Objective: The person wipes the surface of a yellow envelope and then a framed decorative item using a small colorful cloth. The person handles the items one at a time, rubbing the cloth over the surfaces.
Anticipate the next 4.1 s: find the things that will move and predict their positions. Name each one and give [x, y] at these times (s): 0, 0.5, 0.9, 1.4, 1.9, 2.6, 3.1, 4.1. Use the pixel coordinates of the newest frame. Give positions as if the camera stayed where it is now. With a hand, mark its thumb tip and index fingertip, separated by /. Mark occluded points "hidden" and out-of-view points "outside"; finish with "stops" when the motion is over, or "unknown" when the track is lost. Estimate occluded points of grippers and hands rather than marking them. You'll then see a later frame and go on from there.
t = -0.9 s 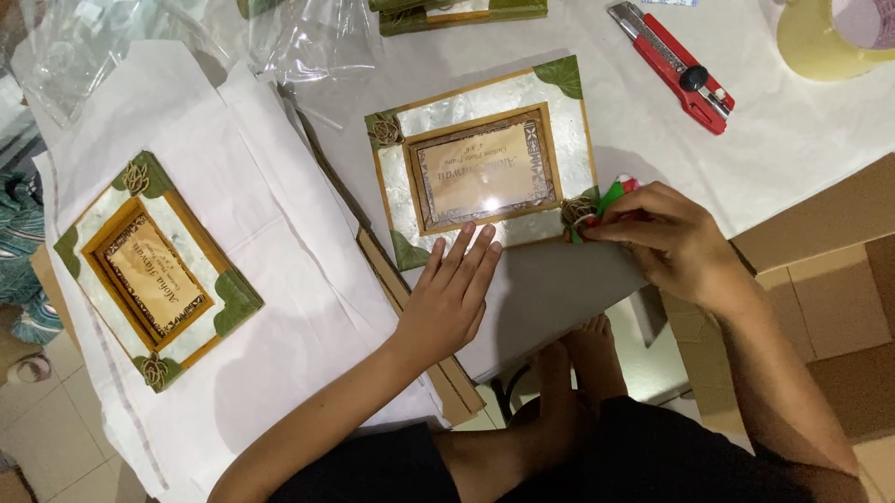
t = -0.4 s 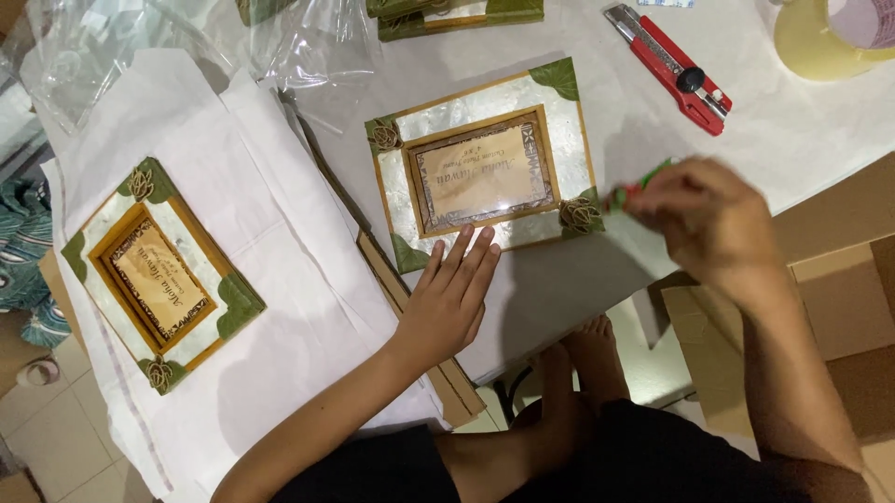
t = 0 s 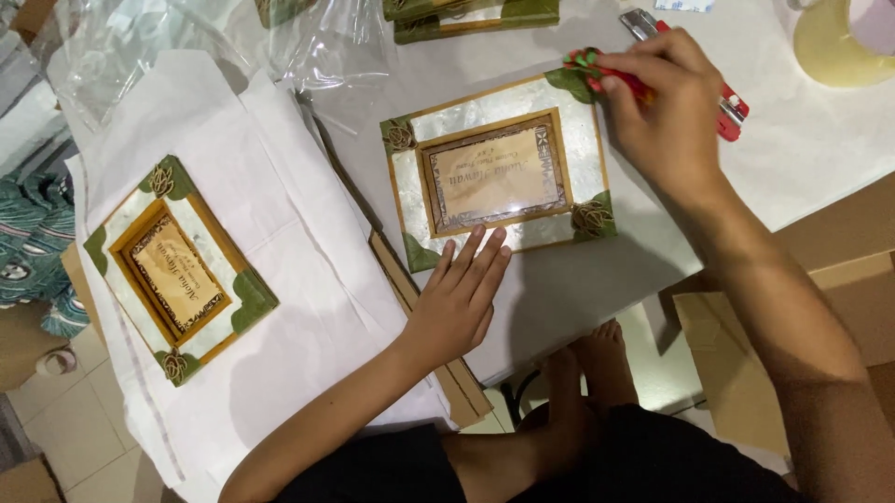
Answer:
white photo frame with green corners: [496, 172] [496, 174] [497, 172] [494, 169] [506, 170] [535, 186] [529, 181] [507, 193]
small red and green cloth: [590, 70] [552, 119] [573, 136] [574, 175] [590, 204] [539, 294] [620, 203] [568, 223]
left hand: [486, 294]/[509, 251] [489, 294]/[509, 251] [487, 292]/[509, 250] [489, 287]/[510, 248] [489, 289]/[507, 248] [490, 286]/[522, 250] [487, 283]/[501, 238] [519, 306]/[533, 263]
right hand: [607, 72]/[599, 53] [580, 121]/[551, 117] [600, 143]/[570, 136] [589, 189]/[567, 185] [601, 223]/[587, 222] [559, 309]/[538, 309] [633, 225]/[619, 217] [587, 229]/[583, 227]

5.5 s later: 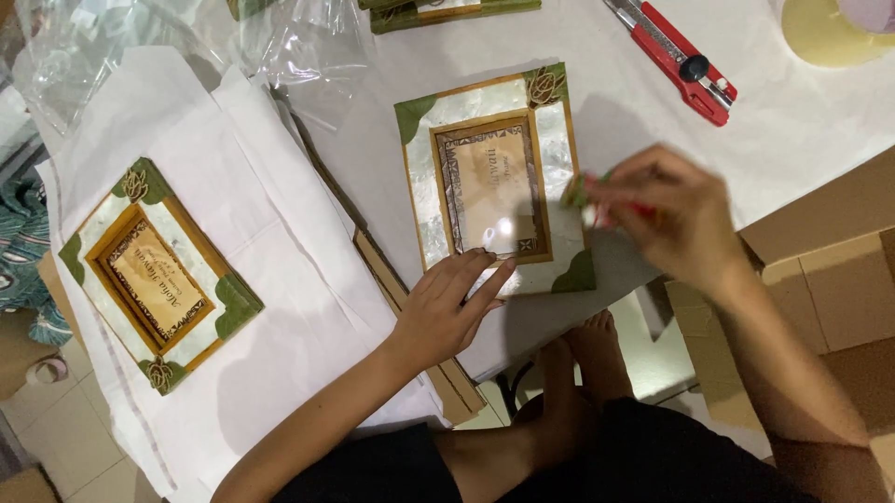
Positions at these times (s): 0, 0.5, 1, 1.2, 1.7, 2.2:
small red and green cloth: [585, 198] [553, 224] [553, 147] [556, 123] [564, 120] [589, 135]
left hand: [501, 294]/[510, 264] [495, 291]/[516, 270] [495, 288]/[516, 269] [471, 278]/[512, 266] [467, 278]/[510, 264] [461, 274]/[504, 256]
right hand: [605, 199]/[590, 189] [565, 224]/[551, 222] [561, 148]/[546, 137] [569, 119]/[552, 103] [582, 110]/[565, 99] [609, 134]/[592, 125]

